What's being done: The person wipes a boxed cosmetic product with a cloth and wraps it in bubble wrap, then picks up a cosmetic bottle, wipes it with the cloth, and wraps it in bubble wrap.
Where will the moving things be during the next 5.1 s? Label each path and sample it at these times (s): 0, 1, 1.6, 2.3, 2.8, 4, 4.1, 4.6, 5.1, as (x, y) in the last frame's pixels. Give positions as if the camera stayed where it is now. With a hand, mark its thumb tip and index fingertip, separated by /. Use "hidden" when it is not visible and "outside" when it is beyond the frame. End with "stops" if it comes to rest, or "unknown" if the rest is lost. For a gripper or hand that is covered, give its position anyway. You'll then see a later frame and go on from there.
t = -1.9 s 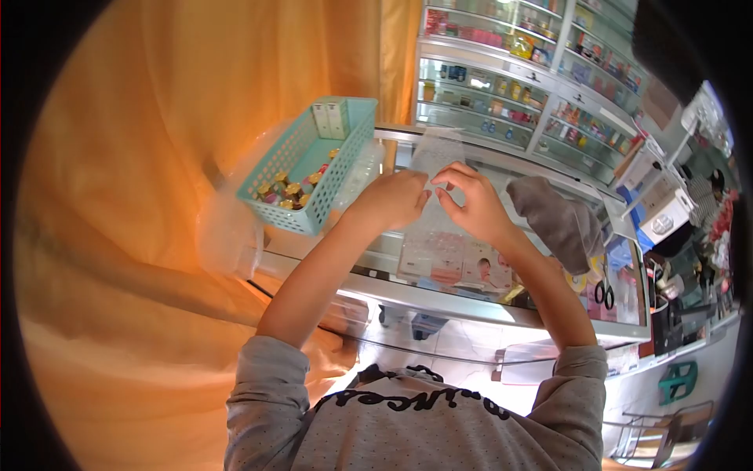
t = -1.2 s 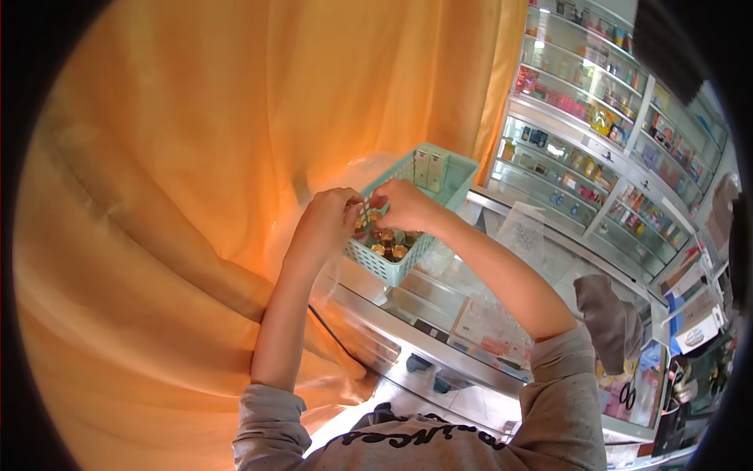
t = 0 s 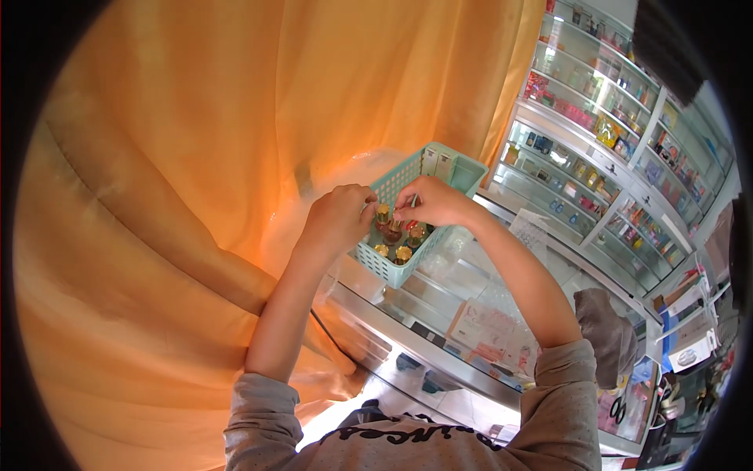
small purple bottle with gold cap and pink rose: hidden hidden (381, 225) (469, 243) (581, 279) (577, 287) (577, 283) (580, 293) (581, 277)
grey cloth: (607, 334) (607, 334) (607, 334) (607, 334) (607, 334) (596, 329) (587, 325) stops
left hand: (372, 206)/(369, 205) (380, 251)/(370, 239) (367, 206)/(369, 201) (478, 235)/(452, 215) (592, 273)/(584, 272) (579, 281)/(582, 272) (579, 287)/(582, 279) (586, 302)/(590, 287) (582, 281)/(584, 269)
right hand: (395, 218)/(399, 213) (400, 222)/(400, 200) (403, 222)/(407, 205) (455, 268)/(464, 256) (586, 304)/(590, 289) (608, 307)/(623, 292) (587, 315)/(598, 297) (596, 313)/(606, 295) (590, 314)/(602, 293)

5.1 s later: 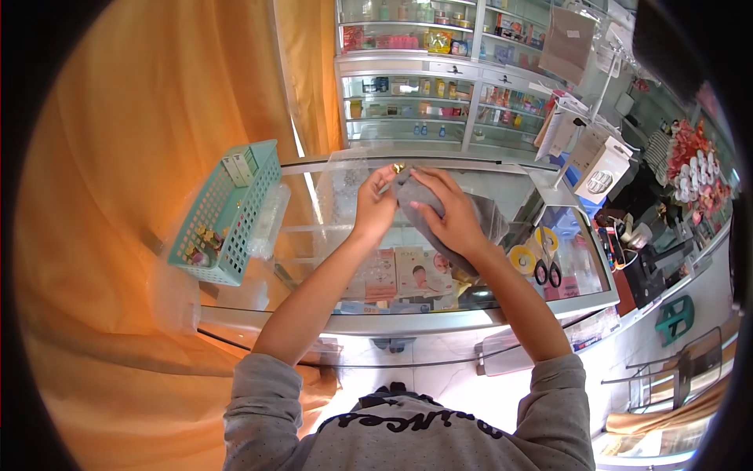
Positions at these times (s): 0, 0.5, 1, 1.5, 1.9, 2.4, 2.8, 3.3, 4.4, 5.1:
small purple bottle with gold cap and pink rose: (399, 175) (404, 175) (406, 171) (406, 174) (413, 169) (408, 169) (408, 175) (412, 176) (415, 195) (412, 179)
left hand: (400, 178)/(400, 166) (399, 183)/(402, 169) (402, 170)/(407, 163) (404, 175)/(406, 166) (412, 180)/(413, 171) (404, 177)/(409, 171) (410, 181)/(416, 174) (410, 183)/(414, 175) (421, 199)/(422, 185) (414, 181)/(421, 181)
right hand: (420, 203)/(418, 176) (416, 205)/(419, 171) (417, 202)/(425, 171) (436, 187)/(444, 166) (427, 192)/(437, 171) (427, 199)/(437, 176) (423, 206)/(430, 179) (433, 189)/(447, 172) (442, 181)/(446, 171) (439, 188)/(442, 168)

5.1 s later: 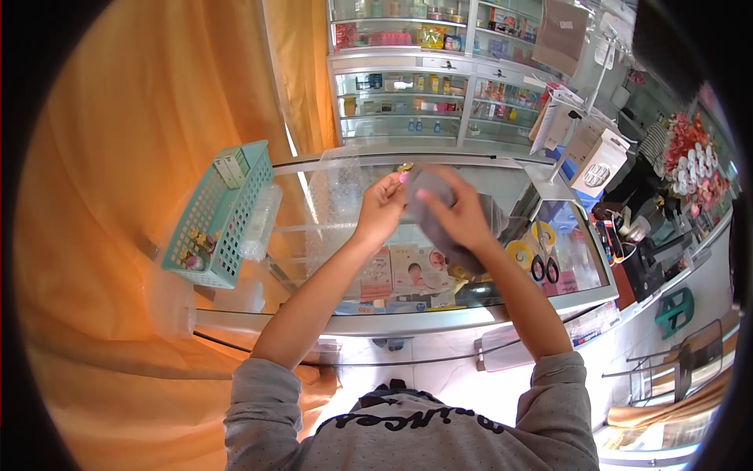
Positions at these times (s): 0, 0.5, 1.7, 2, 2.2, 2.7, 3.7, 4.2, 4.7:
left hand: (406, 177)/(414, 178) (395, 171)/(405, 170) (403, 180)/(409, 177) (412, 189)/(414, 182) (421, 198)/(422, 186) (416, 189)/(417, 181) (405, 182)/(411, 179) (403, 181)/(408, 175) (400, 175)/(409, 173)
right hand: (432, 184)/(433, 164) (413, 198)/(415, 169) (433, 184)/(439, 170) (431, 181)/(437, 168) (439, 177)/(445, 166) (439, 177)/(445, 161) (452, 171)/(464, 154) (421, 192)/(426, 174) (418, 200)/(420, 171)

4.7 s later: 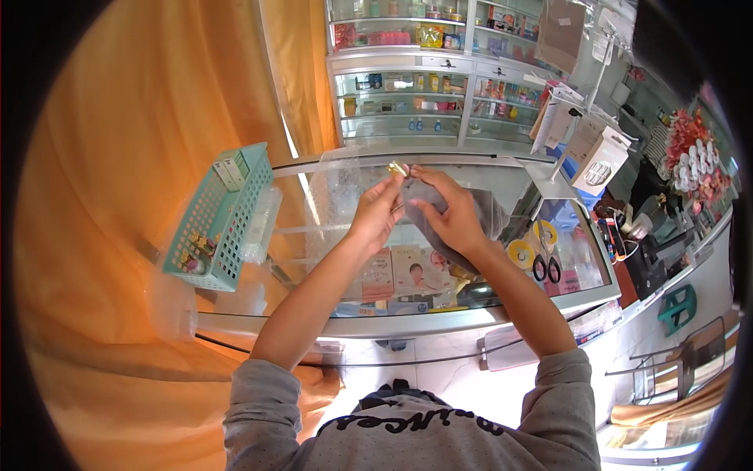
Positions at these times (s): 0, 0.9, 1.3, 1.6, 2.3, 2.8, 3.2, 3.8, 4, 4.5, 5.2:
small purple bottle with gold cap and pink rose: (400, 173) (421, 190) (412, 186) (398, 177) (398, 173) (407, 176) (403, 174) (394, 179) (401, 176) (402, 175) (407, 177)
grey cloth: (449, 217) (464, 205) (464, 209) (451, 219) (455, 216) (458, 210) (461, 209) (452, 214) (456, 215) (455, 214) (458, 208)
left hand: (399, 175)/(409, 174) (418, 192)/(421, 186) (410, 188)/(413, 182) (397, 181)/(404, 178) (397, 173)/(402, 172) (401, 176)/(408, 172) (400, 172)/(409, 171) (400, 176)/(406, 179) (398, 174)/(403, 177) (399, 173)/(406, 171) (408, 180)/(408, 174)
right hand: (418, 201)/(419, 172) (451, 174)/(456, 162) (441, 183)/(445, 163) (416, 203)/(414, 175) (421, 205)/(418, 173) (433, 185)/(440, 174) (439, 181)/(445, 166) (422, 193)/(426, 170) (432, 188)/(435, 167) (432, 188)/(436, 164) (443, 173)/(453, 159)

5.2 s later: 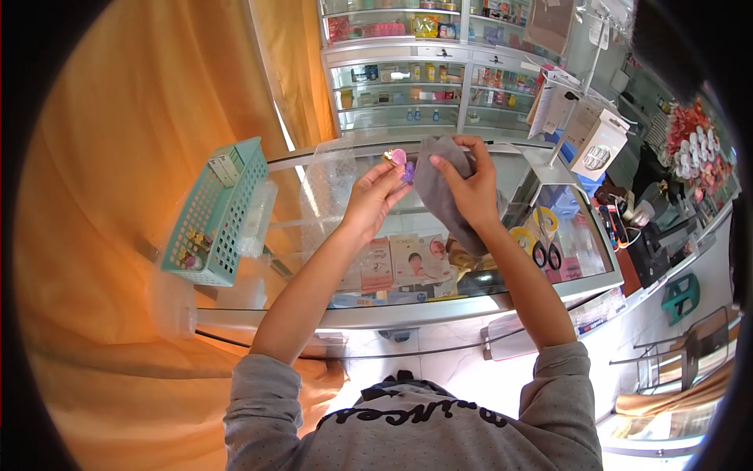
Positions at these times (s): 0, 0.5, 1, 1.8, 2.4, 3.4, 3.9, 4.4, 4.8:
grey cloth: (453, 194) (454, 192) (449, 201) (449, 203) (451, 204) (450, 204) (451, 207) (470, 188) (490, 193)
left hand: (401, 168)/(403, 162) (408, 177)/(411, 169) (396, 167)/(401, 165) (403, 173)/(408, 171) (401, 172)/(401, 166) (413, 177)/(416, 168) (384, 159)/(396, 161) (383, 158)/(394, 158) (397, 164)/(405, 161)
right hand: (436, 159)/(447, 145) (436, 158)/(441, 150) (420, 175)/(425, 165) (421, 177)/(427, 160) (419, 180)/(427, 158) (429, 165)/(434, 153) (419, 186)/(417, 158) (430, 172)/(440, 139) (409, 189)/(411, 164)

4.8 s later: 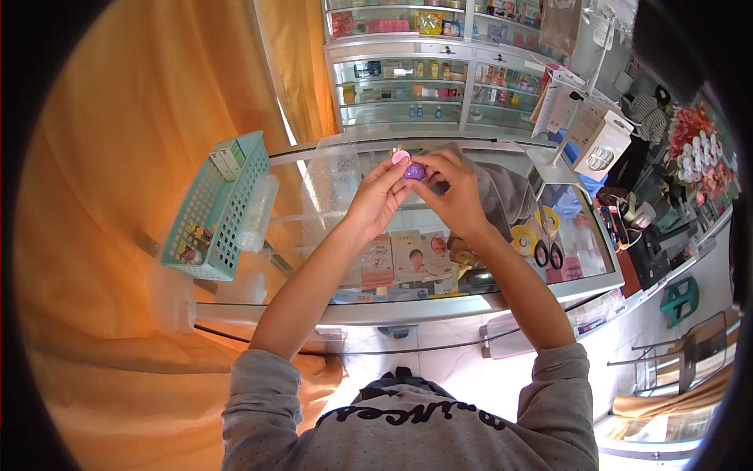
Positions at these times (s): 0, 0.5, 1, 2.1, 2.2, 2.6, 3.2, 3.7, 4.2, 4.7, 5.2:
small purple bottle with gold cap and pink rose: (408, 165) (410, 162) (404, 170) (340, 229) (340, 233) (341, 231) stops
clear bubble wrap sheet: (332, 192) (332, 192) (332, 192) (332, 206) (333, 206) (327, 206) (331, 208) (331, 207) (330, 198) (330, 194) (334, 191)
left hand: (400, 159)/(409, 157) (391, 151)/(404, 155) (357, 137)/(365, 134) (329, 212)/(336, 193) (329, 212)/(335, 193) (336, 238)/(333, 227) (337, 240)/(334, 228) (336, 243)/(336, 227) (338, 250)/(336, 231) (336, 241)/(338, 227) (337, 228)/(340, 224)
right hand: (413, 185)/(415, 159) (415, 182)/(415, 154) (407, 189)/(409, 165) (357, 239)/(344, 220) (357, 241)/(344, 226) (356, 241)/(343, 223) (375, 256)/(378, 251) (375, 260)/(373, 252) (370, 243)/(369, 240) (364, 234)/(365, 227) (358, 227)/(354, 220)

